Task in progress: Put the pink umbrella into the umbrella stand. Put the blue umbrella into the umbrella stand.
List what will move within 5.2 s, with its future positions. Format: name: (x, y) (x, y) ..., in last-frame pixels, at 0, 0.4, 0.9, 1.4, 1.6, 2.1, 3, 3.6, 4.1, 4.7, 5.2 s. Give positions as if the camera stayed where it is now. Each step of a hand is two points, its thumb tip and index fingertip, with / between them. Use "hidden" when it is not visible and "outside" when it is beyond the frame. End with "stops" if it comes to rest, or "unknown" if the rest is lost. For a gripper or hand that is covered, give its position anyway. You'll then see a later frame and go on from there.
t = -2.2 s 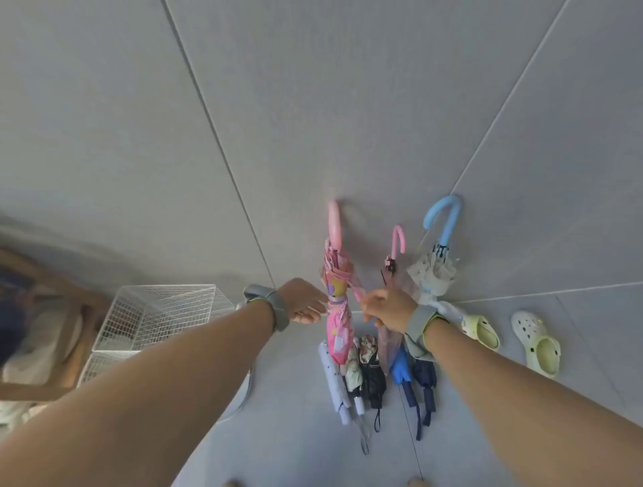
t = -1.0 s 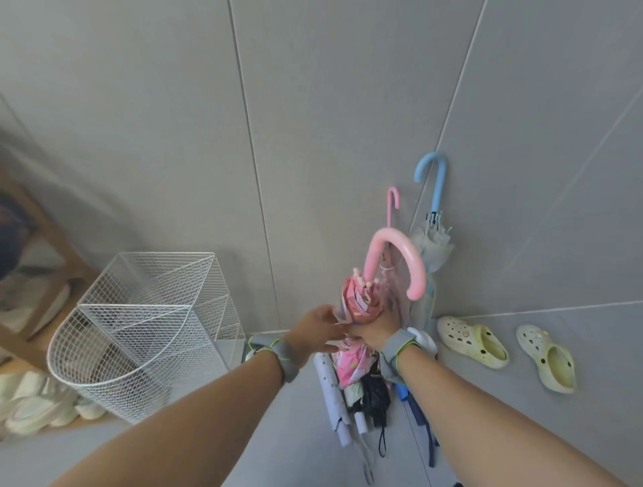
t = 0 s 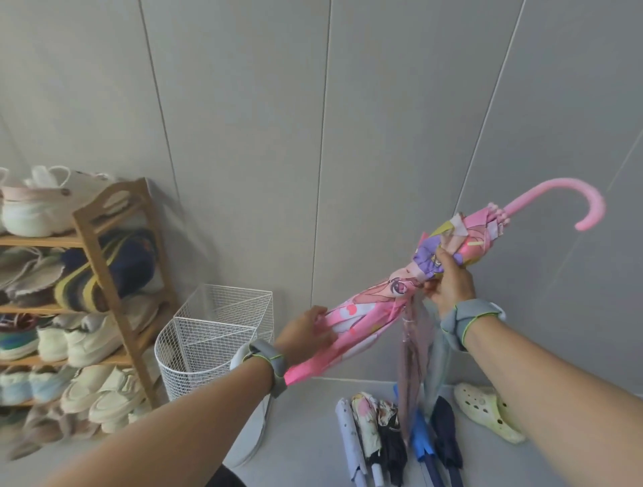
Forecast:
pink cartoon-print long umbrella: (417, 273) (330, 232) (194, 283) (168, 313) (168, 320) (176, 327) (170, 305) (166, 338) stops
clear long umbrella with blue handle: (438, 346) (438, 346) (438, 346) (438, 346) (438, 346) (438, 346) (438, 346) (438, 346) (438, 346) (445, 324) (458, 333)
left hand: (333, 331)/(326, 309) (269, 284)/(262, 264) (220, 298)/(205, 292) (186, 306)/(178, 304) (183, 316)/(178, 316) (165, 319)/(168, 323) (190, 318)/(189, 317) (318, 385)/(321, 388) (384, 382)/(385, 384) (456, 321)/(445, 321) (469, 325)/(460, 322)
right hand: (435, 249)/(431, 263) (353, 212)/(347, 224) (193, 265)/(206, 271) (216, 316)/(232, 335) (223, 330)/(236, 343) (241, 363)/(243, 340) (258, 365)/(251, 339) (370, 414)/(366, 418) (405, 409)/(401, 411) (453, 369)/(449, 368) (463, 365)/(466, 365)

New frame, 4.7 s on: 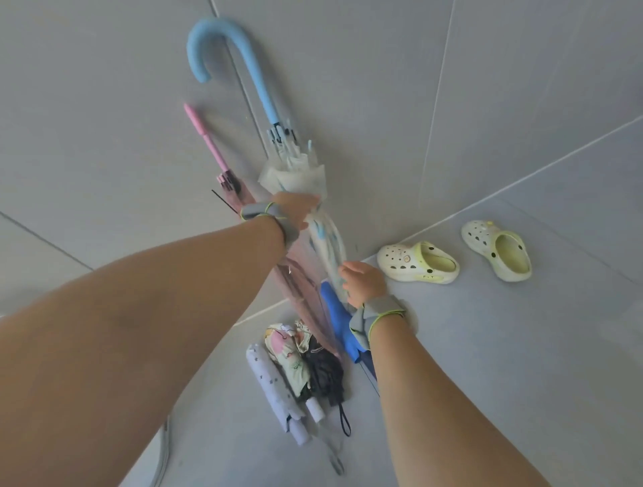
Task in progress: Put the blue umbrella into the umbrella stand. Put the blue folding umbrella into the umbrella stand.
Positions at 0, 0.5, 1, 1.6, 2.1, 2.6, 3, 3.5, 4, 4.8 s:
clear long umbrella with blue handle: (309, 206) (332, 210) (273, 212) outside hidden hidden outside outside outside outside
left hand: (321, 195)/(311, 199) (340, 192)/(330, 191) (274, 207)/(273, 198) outside unknown
right hand: (341, 269)/(340, 265) (353, 256)/(361, 249) (303, 275)/(325, 233) outside unknown

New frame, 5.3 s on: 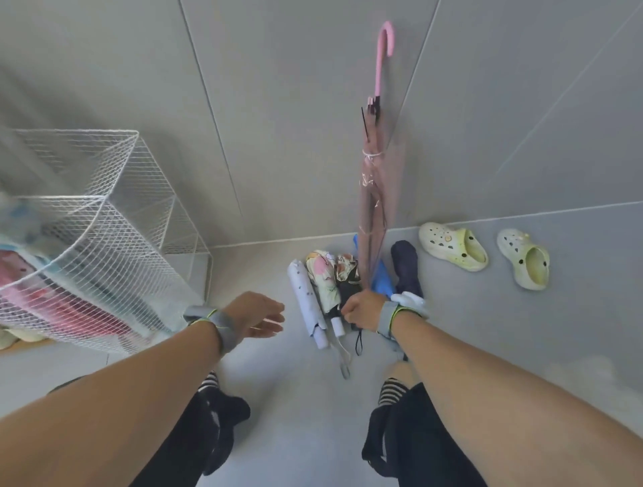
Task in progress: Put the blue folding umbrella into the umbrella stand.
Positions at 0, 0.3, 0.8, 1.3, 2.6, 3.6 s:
bright blue folding umbrella: (380, 278) (380, 278) (380, 278) (382, 283) (310, 226) (58, 175)
left hand: (283, 308)/(281, 311) (308, 292)/(308, 298) (341, 289)/(340, 292) (341, 292)/(342, 294) (281, 240)/(286, 259) (141, 199)/(151, 193)
right hand: (346, 316)/(341, 317) (373, 311)/(373, 309) (395, 298)/(398, 298) (388, 305)/(392, 304) (326, 239)/(343, 256) (97, 169)/(109, 156)

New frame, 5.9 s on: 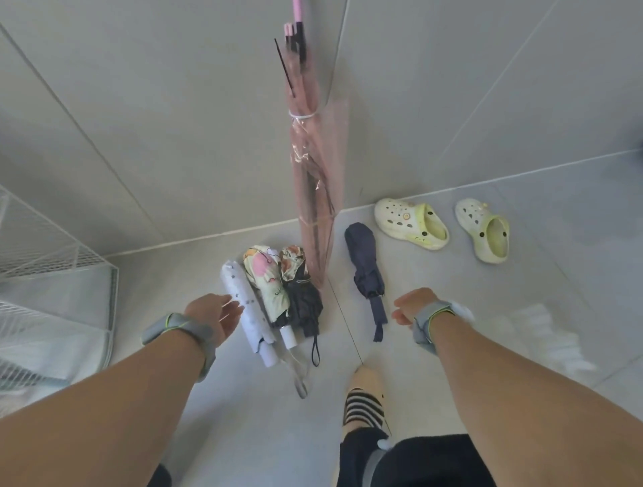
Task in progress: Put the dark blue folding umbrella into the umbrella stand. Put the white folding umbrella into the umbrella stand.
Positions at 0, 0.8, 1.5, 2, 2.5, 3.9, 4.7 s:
dark blue folding umbrella: (365, 263) (364, 261) (377, 250) (334, 290) (61, 151) outside outside
left hand: (227, 302)/(233, 299) (271, 305)/(276, 305) (283, 288)/(286, 291) (259, 303)/(270, 314) (14, 245)/(69, 225) outside (143, 283)/(146, 286)
right hand: (401, 309)/(401, 305) (373, 302)/(383, 302) (358, 277)/(357, 287) (311, 298)/(310, 306) (104, 266)/(113, 281) outside (215, 255)/(209, 266)

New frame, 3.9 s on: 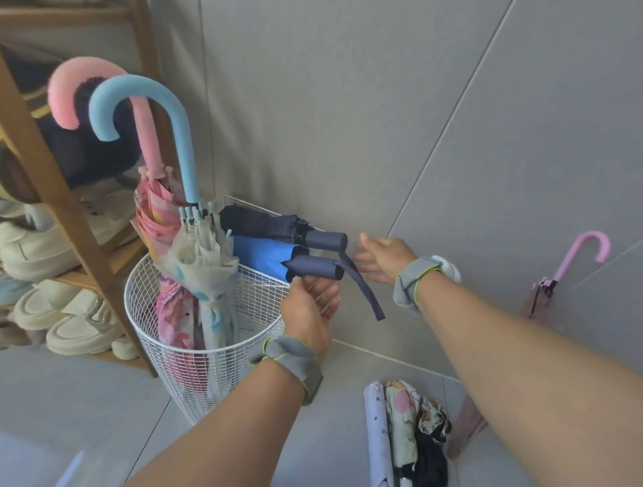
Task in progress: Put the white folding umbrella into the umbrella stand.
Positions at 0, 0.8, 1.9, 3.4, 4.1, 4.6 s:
white dotted folding umbrella: (378, 437) (378, 437) (378, 437) (356, 345) (296, 322) (297, 323)
left hand: (304, 276)/(323, 274) (385, 391)/(391, 396) (378, 441)/(379, 445) (365, 338)/(371, 350) (301, 347)/(309, 349) (294, 355)/(302, 355)
right hand: (359, 237)/(354, 249) (432, 396)/(426, 403) (398, 453)/(399, 459) (376, 383)/(380, 356) (303, 318)/(299, 312) (310, 316)/(303, 309)

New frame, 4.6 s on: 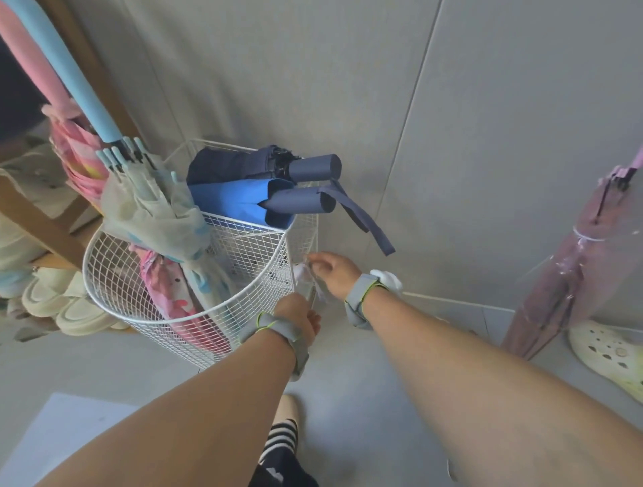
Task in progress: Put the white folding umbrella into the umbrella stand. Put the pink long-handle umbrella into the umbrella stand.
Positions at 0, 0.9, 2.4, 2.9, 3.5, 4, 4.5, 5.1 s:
translucent pink long-handle umbrella: (571, 269) (571, 269) outside outside (206, 113) (204, 199) (214, 241) (216, 249)
left hand: (304, 307)/(313, 306) (439, 332)/(453, 337) (483, 349)/(454, 301) (279, 194)/(273, 129) (180, 179)/(184, 168) (191, 202)/(190, 210) (207, 237)/(204, 251) (193, 241)/(197, 246)
right hand: (316, 263)/(309, 257) (504, 377)/(500, 373) outside unknown

